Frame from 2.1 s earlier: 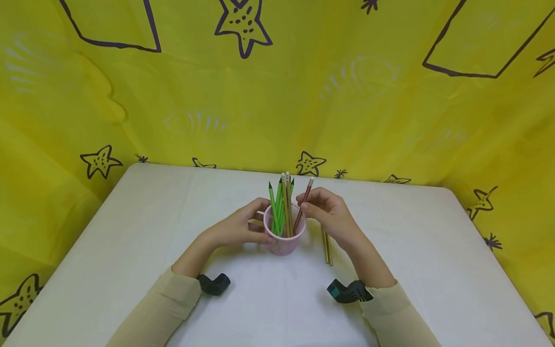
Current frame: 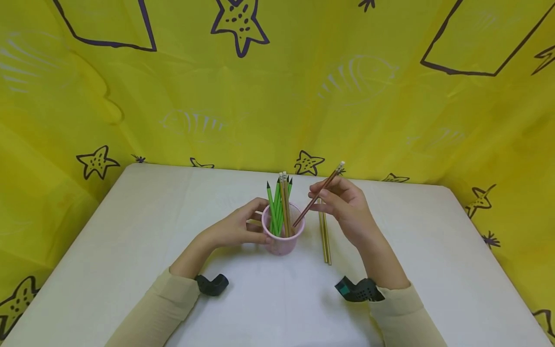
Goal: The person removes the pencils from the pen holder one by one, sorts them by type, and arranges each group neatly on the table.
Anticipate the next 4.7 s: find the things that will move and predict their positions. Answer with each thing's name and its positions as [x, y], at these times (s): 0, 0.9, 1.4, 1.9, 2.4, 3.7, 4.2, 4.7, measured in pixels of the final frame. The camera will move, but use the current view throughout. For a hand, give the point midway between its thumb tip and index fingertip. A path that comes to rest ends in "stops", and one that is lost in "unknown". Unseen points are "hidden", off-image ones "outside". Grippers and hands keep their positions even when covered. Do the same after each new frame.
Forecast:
red striped pencil with eraser: [317, 196] [323, 193] [329, 189] [335, 187] [342, 183] [336, 203] [337, 211] [339, 218]
right hand: [326, 191] [331, 188] [337, 184] [344, 182] [349, 181] [342, 190] [341, 197] [341, 202]

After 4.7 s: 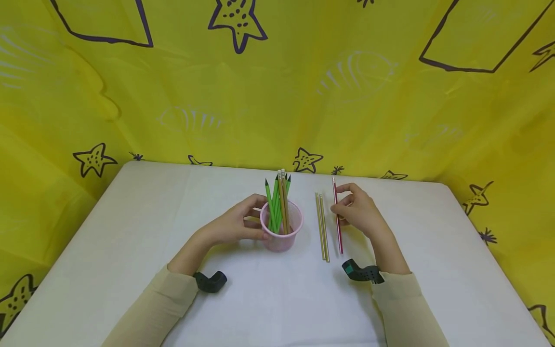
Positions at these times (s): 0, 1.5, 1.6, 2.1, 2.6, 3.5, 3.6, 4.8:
red striped pencil with eraser: [337, 215] [334, 226] stops
right hand: [340, 199] [338, 208] [337, 208] [328, 195] [308, 193] [291, 200] [290, 203] [275, 219]

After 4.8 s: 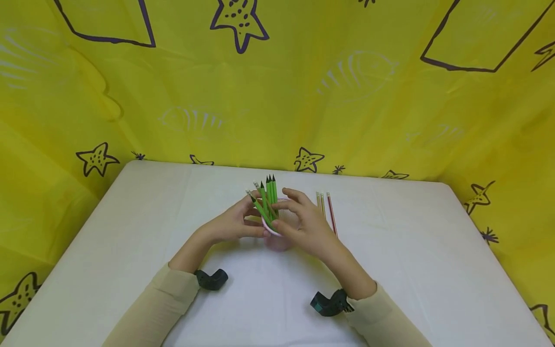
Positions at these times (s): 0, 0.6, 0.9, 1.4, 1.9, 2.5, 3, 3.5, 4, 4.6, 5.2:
yellow striped pencil with eraser: hidden hidden hidden [270, 209] [284, 207] [321, 187] [338, 180] [344, 182] [348, 185] [347, 192] [342, 202]
right hand: [277, 218] [273, 214] [272, 211] [271, 210] [280, 209] [324, 184] [342, 176] [353, 167] [358, 170] [356, 172] [349, 178]

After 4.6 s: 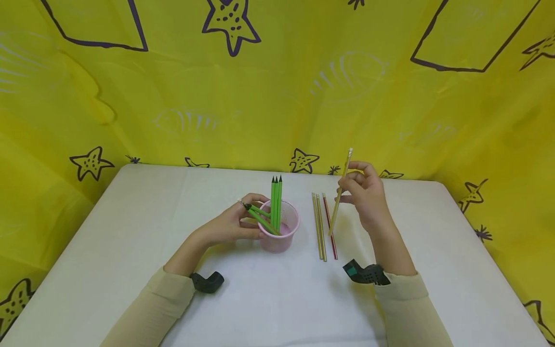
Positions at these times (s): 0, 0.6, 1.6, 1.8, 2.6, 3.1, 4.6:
yellow striped pencil with eraser: [341, 192] [337, 202] [336, 208] [336, 210] [332, 218] [329, 222] [326, 226]
right hand: [350, 172] [343, 179] [340, 187] [340, 188] [336, 196] [332, 200] [270, 219]

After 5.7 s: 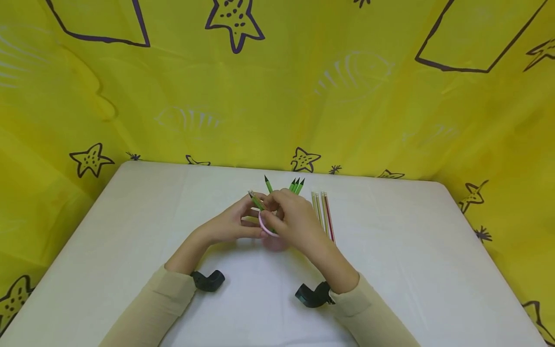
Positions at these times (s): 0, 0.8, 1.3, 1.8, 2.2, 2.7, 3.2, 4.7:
yellow striped pencil with eraser: [266, 210] [307, 189] [330, 179] [341, 181] [347, 183] [346, 191] [347, 192] [346, 203]
right hand: [271, 212] [314, 183] [340, 167] [353, 165] [358, 163] [351, 171] [352, 172] [350, 181]

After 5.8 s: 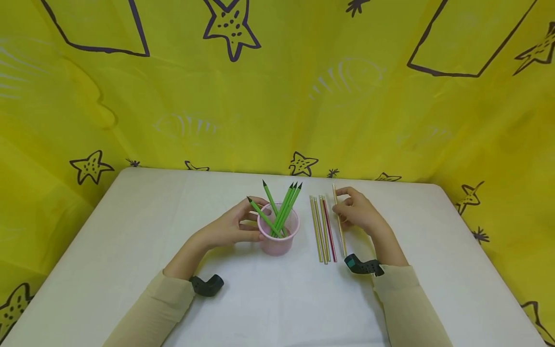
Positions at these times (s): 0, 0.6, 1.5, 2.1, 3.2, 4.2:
green pencil with black tip: [264, 217] [264, 217] [264, 217] [264, 217] [252, 206] [220, 187]
right hand: [341, 202] [339, 208] [318, 204] [294, 224] stops

